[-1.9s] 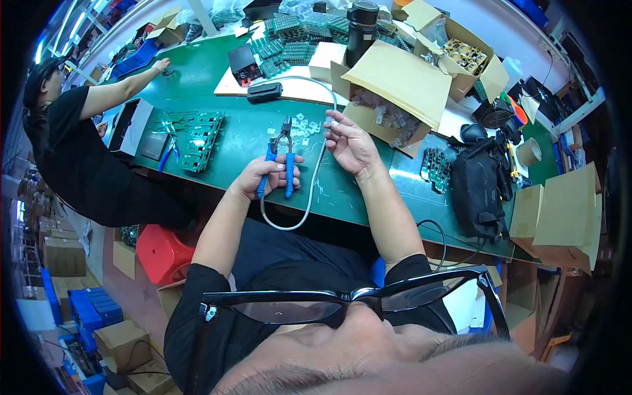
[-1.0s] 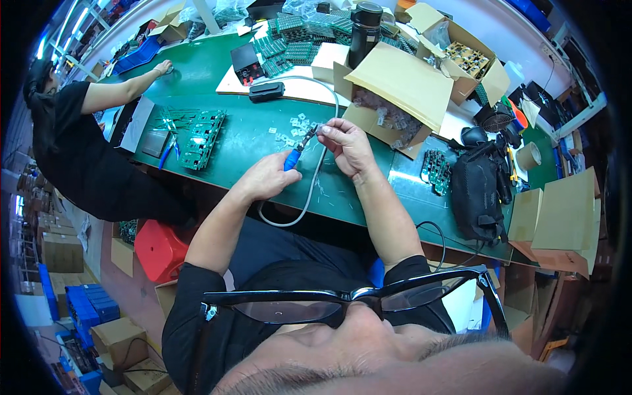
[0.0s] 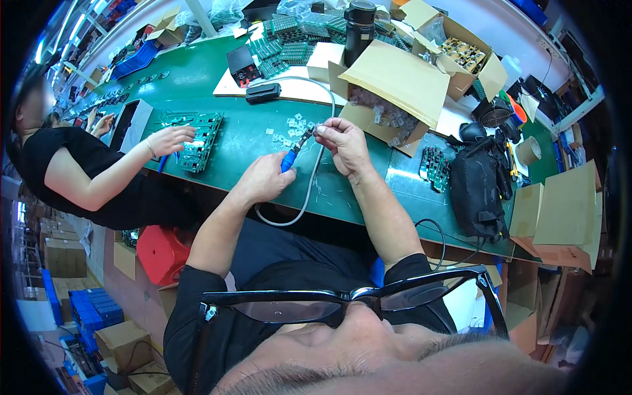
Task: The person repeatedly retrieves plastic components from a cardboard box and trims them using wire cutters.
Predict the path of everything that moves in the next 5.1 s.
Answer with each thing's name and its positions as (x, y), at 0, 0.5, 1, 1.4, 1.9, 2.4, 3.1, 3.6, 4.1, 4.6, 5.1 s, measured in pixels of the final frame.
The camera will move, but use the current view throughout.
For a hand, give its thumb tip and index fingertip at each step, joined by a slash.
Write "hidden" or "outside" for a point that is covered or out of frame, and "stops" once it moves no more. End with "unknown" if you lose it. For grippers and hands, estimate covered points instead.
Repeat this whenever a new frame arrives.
blue-handled wire cutters: (290, 157) (289, 155) (293, 159) (292, 159) (293, 161) (292, 161) (294, 160) (293, 160) (286, 154) (273, 148) (273, 148)
left hand: (293, 170)/(283, 171) (290, 171)/(286, 171) (295, 175)/(285, 174) (296, 173)/(285, 173) (295, 178)/(283, 179) (295, 172)/(285, 174) (296, 175)/(284, 177) (296, 175)/(286, 173) (290, 168)/(297, 163) (266, 160)/(294, 154) (267, 160)/(295, 155)
right hand: (321, 128)/(324, 125) (321, 127)/(324, 125) (322, 128)/(324, 126) (320, 128)/(323, 126) (321, 129)/(324, 127) (321, 129)/(324, 128) (323, 126)/(325, 124) (321, 129)/(324, 127) (322, 129)/(325, 128) (350, 124)/(352, 112) (373, 117)/(375, 110)

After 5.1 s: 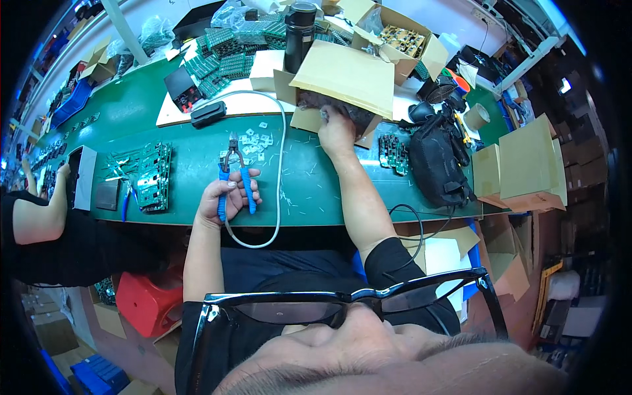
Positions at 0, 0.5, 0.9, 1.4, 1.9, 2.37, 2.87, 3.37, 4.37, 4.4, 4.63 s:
blue-handled wire cutters: (234, 170) (237, 171) (245, 173) (255, 173) (251, 177) (256, 179) (256, 180) (250, 171) (243, 172) stops
small clear plastic component: (325, 115) (288, 133) (280, 138) (280, 143) (273, 142) (275, 144) (274, 146) (275, 141) hidden hidden hidden
left hand: (232, 184)/(257, 172) (235, 185)/(257, 171) (250, 188)/(263, 176) (262, 192)/(269, 177) (257, 195)/(251, 195) (264, 195)/(252, 193) (261, 190)/(251, 193) (257, 186)/(261, 176) (239, 185)/(263, 173) stops
right hand: (325, 118)/(325, 110) (296, 129)/(294, 122) (282, 143)/(283, 119) (282, 145)/(278, 127) (282, 142)/(280, 129) (280, 144)/(280, 127) (278, 145)/(279, 131) (280, 140)/(283, 124) (336, 122)/(334, 113) (336, 123)/(333, 114) (329, 119)/(327, 112)

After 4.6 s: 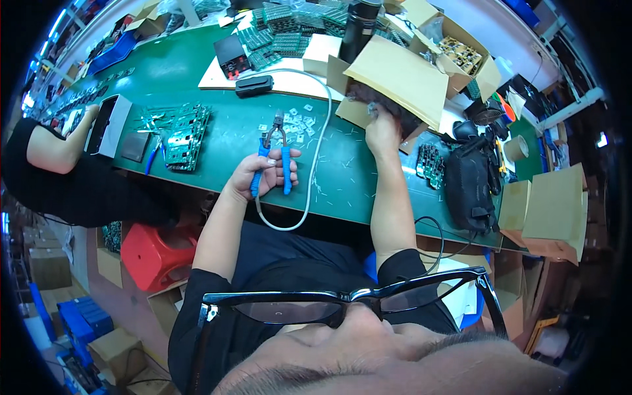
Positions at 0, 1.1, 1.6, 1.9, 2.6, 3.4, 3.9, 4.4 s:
blue-handled wire cutters: (275, 149) (295, 152) (294, 153) (292, 155) (287, 153) (272, 147) (278, 148) (281, 150)
small clear plastic component: (372, 109) (318, 124) (317, 124) (316, 127) (315, 128) hidden hidden hidden
left hand: (271, 162)/(296, 154) (299, 172)/(294, 173) (297, 173)/(288, 174) (296, 171)/(284, 174) (294, 171)/(295, 165) (266, 158)/(293, 150) (272, 155)/(299, 151) (277, 153)/(302, 151)
right hand: (372, 115)/(372, 108) (325, 122)/(323, 118) (324, 121)/(322, 118) (321, 124)/(321, 121) (320, 125)/(319, 123) (336, 121)/(338, 112) (357, 139)/(362, 132) (385, 149)/(388, 146)

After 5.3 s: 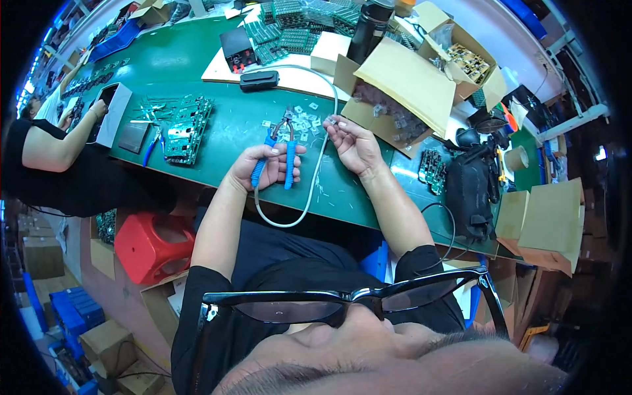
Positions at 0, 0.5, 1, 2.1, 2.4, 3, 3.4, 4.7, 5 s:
blue-handled wire cutters: (280, 143) (281, 144) (279, 145) (294, 158) (292, 159) (291, 161) (293, 156) (285, 147) (283, 145)
small clear plastic component: (331, 122) (328, 127) (323, 133) (319, 131) (319, 133) (318, 134) (320, 132) hidden hidden
left hand: (274, 151)/(304, 150) (274, 153)/(302, 151) (274, 155)/(300, 152) (297, 178)/(284, 174) (295, 182)/(283, 177) (294, 176)/(282, 173) (295, 173)/(290, 170) (280, 158)/(305, 154) (278, 156)/(303, 153)
right hand: (343, 122)/(335, 117) (336, 127)/(331, 122) (328, 132)/(326, 122) (326, 128)/(326, 125) (325, 129)/(325, 126) (324, 131)/(323, 128) (325, 130)/(325, 127) (377, 114)/(378, 110) (378, 111)/(379, 107)

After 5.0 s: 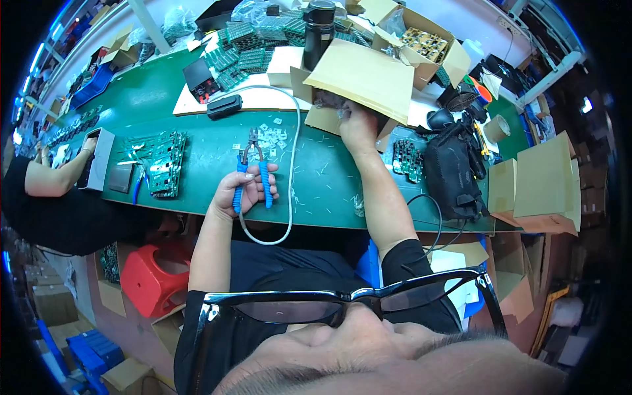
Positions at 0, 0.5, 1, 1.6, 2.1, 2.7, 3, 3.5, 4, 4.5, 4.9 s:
blue-handled wire cutters: (253, 164) (270, 169) (254, 170) (251, 169) (254, 169) (268, 175) (268, 176) (261, 169) (258, 165) (263, 165) (271, 174)
small clear plastic component: (343, 114) (293, 137) (294, 138) (292, 142) (291, 145) (290, 143) (290, 144) (290, 143) stops
left hand: (250, 175)/(275, 167) (275, 190)/(283, 175) (258, 185)/(274, 174) (250, 184)/(273, 171) (255, 182)/(276, 172) (276, 193)/(267, 187) (275, 192)/(264, 190) (270, 184)/(268, 179) (257, 179)/(277, 169) (268, 180)/(281, 172) (279, 191)/(269, 187)
right hand: (343, 112)/(343, 108) (296, 141)/(293, 128) (295, 141)/(291, 130) (297, 144)/(294, 137) (298, 140)/(295, 133) (297, 140)/(297, 128) (296, 142)/(297, 131) (295, 140)/(298, 131) (297, 141)/(299, 130) stops

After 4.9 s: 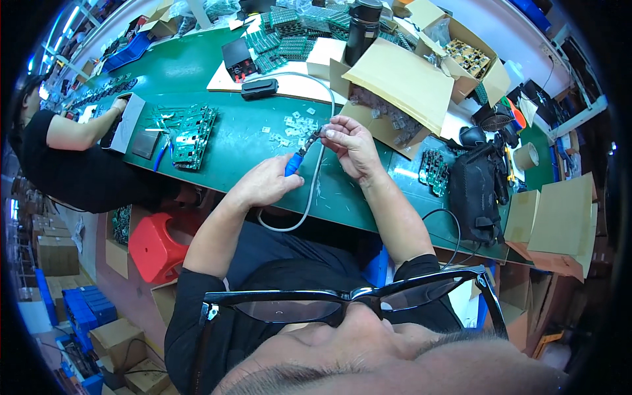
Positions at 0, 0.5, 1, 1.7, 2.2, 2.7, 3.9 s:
blue-handled wire cutters: (295, 162) (296, 162) (294, 161) (280, 151) stops
small clear plastic component: hidden hidden hidden hidden (376, 113) (358, 111) (335, 121)
left hand: (300, 180)/(291, 175) (300, 180)/(292, 170) (301, 172)/(290, 173) (272, 159)/(299, 155) stops
right hand: (330, 130)/(331, 119) (329, 129)/(330, 118) (328, 129)/(330, 120) (370, 115)/(370, 106) (375, 115)/(378, 114) (360, 110)/(359, 103) (333, 128)/(334, 109)

